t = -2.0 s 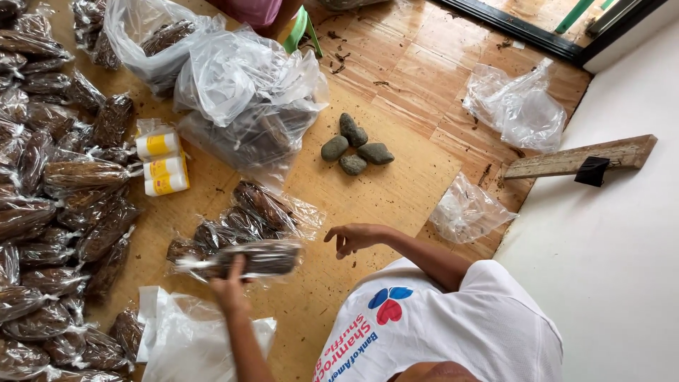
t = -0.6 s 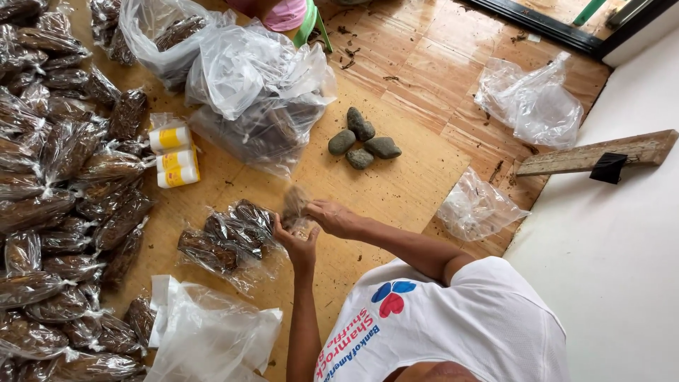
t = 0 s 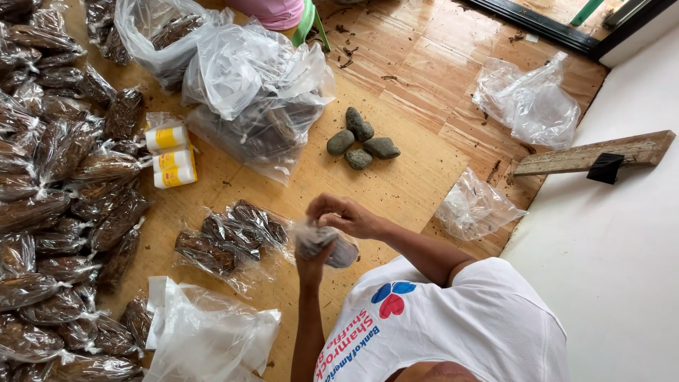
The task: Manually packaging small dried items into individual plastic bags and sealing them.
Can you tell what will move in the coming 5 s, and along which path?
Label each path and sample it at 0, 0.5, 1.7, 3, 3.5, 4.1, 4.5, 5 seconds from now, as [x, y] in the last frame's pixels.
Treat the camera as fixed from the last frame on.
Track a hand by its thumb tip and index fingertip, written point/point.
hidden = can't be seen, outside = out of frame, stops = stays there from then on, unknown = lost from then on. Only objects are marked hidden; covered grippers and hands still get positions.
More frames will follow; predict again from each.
clear plastic bag of dried brown leaves: [331, 248] [307, 245] [324, 262] [350, 271] [358, 268] [365, 269] [365, 272] [357, 261]
left hand: [336, 247]/[317, 230] [273, 241]/[271, 234] [289, 243]/[288, 242] [333, 237]/[309, 228] [351, 235]/[329, 212] [362, 233]/[364, 228] [368, 238]/[372, 242] [343, 228]/[352, 238]
right hand: [318, 225]/[307, 212] [321, 271]/[311, 244] [322, 285]/[314, 260] [327, 235]/[332, 233] [336, 219]/[341, 225] [338, 219]/[338, 220] [329, 210]/[332, 212] [344, 217]/[322, 195]

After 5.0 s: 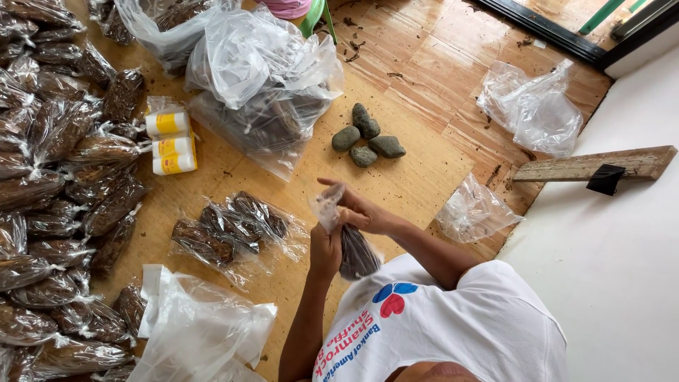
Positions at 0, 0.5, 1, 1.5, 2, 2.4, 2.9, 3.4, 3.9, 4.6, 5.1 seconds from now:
clear plastic bag of dried brown leaves: [354, 250] [349, 259] [345, 260] [344, 249] [342, 255] [338, 266] [346, 271] [335, 255] [328, 256] [337, 260] [331, 282]
left hand: [340, 217]/[350, 227] [344, 228]/[344, 234] [341, 263]/[332, 204] [345, 288]/[341, 227] [352, 278]/[343, 244] [342, 288]/[339, 256] [366, 287]/[353, 258] [354, 257]/[335, 238] [341, 245]/[339, 247] [346, 244]/[341, 253] [331, 252]/[336, 263]
right hand: [342, 207]/[319, 183] [334, 265]/[339, 269] [337, 231]/[334, 243] [353, 203]/[343, 216] [344, 221]/[335, 231] [339, 249]/[335, 259] [331, 266]/[333, 274] [325, 254]/[316, 256] [316, 256]/[311, 261] [307, 227]/[303, 239] [342, 186]/[332, 199]

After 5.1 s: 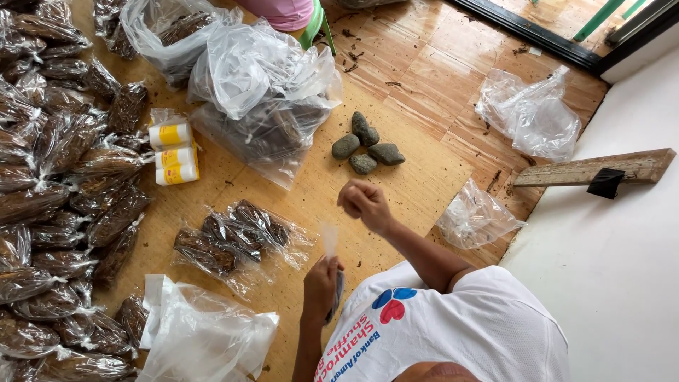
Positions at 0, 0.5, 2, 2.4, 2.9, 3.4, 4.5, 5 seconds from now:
clear plastic bag of dried brown leaves: [335, 289] [323, 306] [324, 283] [324, 275] [334, 274] [336, 266] [331, 283] [326, 281]
left hand: [335, 259]/[341, 270] [325, 267]/[333, 268] [339, 268]/[336, 266] [330, 255]/[325, 262] [343, 252]/[342, 259] [350, 248]/[343, 256] [340, 232]/[341, 253] [343, 251]/[340, 267]
right hand: [346, 193]/[337, 205] [339, 290]/[305, 270] [337, 247]/[330, 244] [338, 264]/[309, 236] [323, 256]/[319, 252] [330, 250]/[324, 243] [331, 213]/[310, 229] [355, 221]/[359, 228]

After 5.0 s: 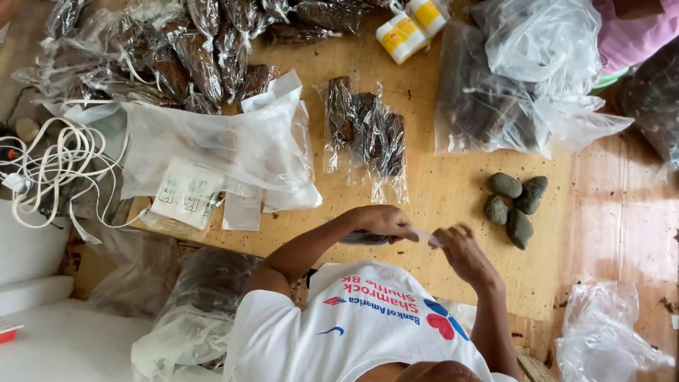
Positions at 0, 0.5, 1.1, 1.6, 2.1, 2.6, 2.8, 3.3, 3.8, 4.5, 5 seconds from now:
clear plastic bag of dried brown leaves: [369, 235] [368, 222] [371, 241] [352, 234] [377, 199] [388, 238] [463, 256] [367, 194] [403, 215] [423, 213] [422, 219]
left hand: [417, 242]/[393, 243] [418, 235]/[413, 232] [411, 224]/[407, 235] [400, 236]/[383, 242] [397, 203]/[398, 196] [413, 225]/[414, 217] [429, 202]/[433, 197] [418, 191]/[412, 190] [415, 210]/[410, 206] [426, 209]/[424, 205] [433, 213]/[433, 210]
right hand: [442, 240]/[434, 246] [445, 223]/[435, 235] [408, 241]/[405, 213] [410, 234]/[407, 231] [421, 218]/[415, 218] [431, 209]/[431, 208] [435, 216]/[438, 199] [416, 199]/[420, 203] [424, 209]/[418, 215] [437, 197]/[440, 193] [432, 214]/[436, 208]

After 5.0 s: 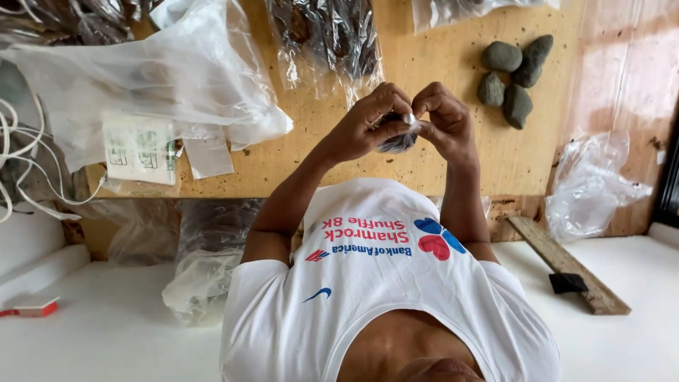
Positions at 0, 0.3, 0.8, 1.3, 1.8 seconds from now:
clear plastic bag of dried brown leaves: [396, 136] [400, 152] [383, 154] [382, 160] [393, 142]
left hand: [409, 129]/[409, 125] [415, 118]/[421, 114] [409, 110]/[409, 106] [414, 124]/[418, 112] [405, 107]/[406, 103]
right hand: [408, 127]/[413, 117] [418, 121]/[423, 118] [416, 110]/[421, 89] [428, 104]/[424, 107] [386, 146]/[415, 85]

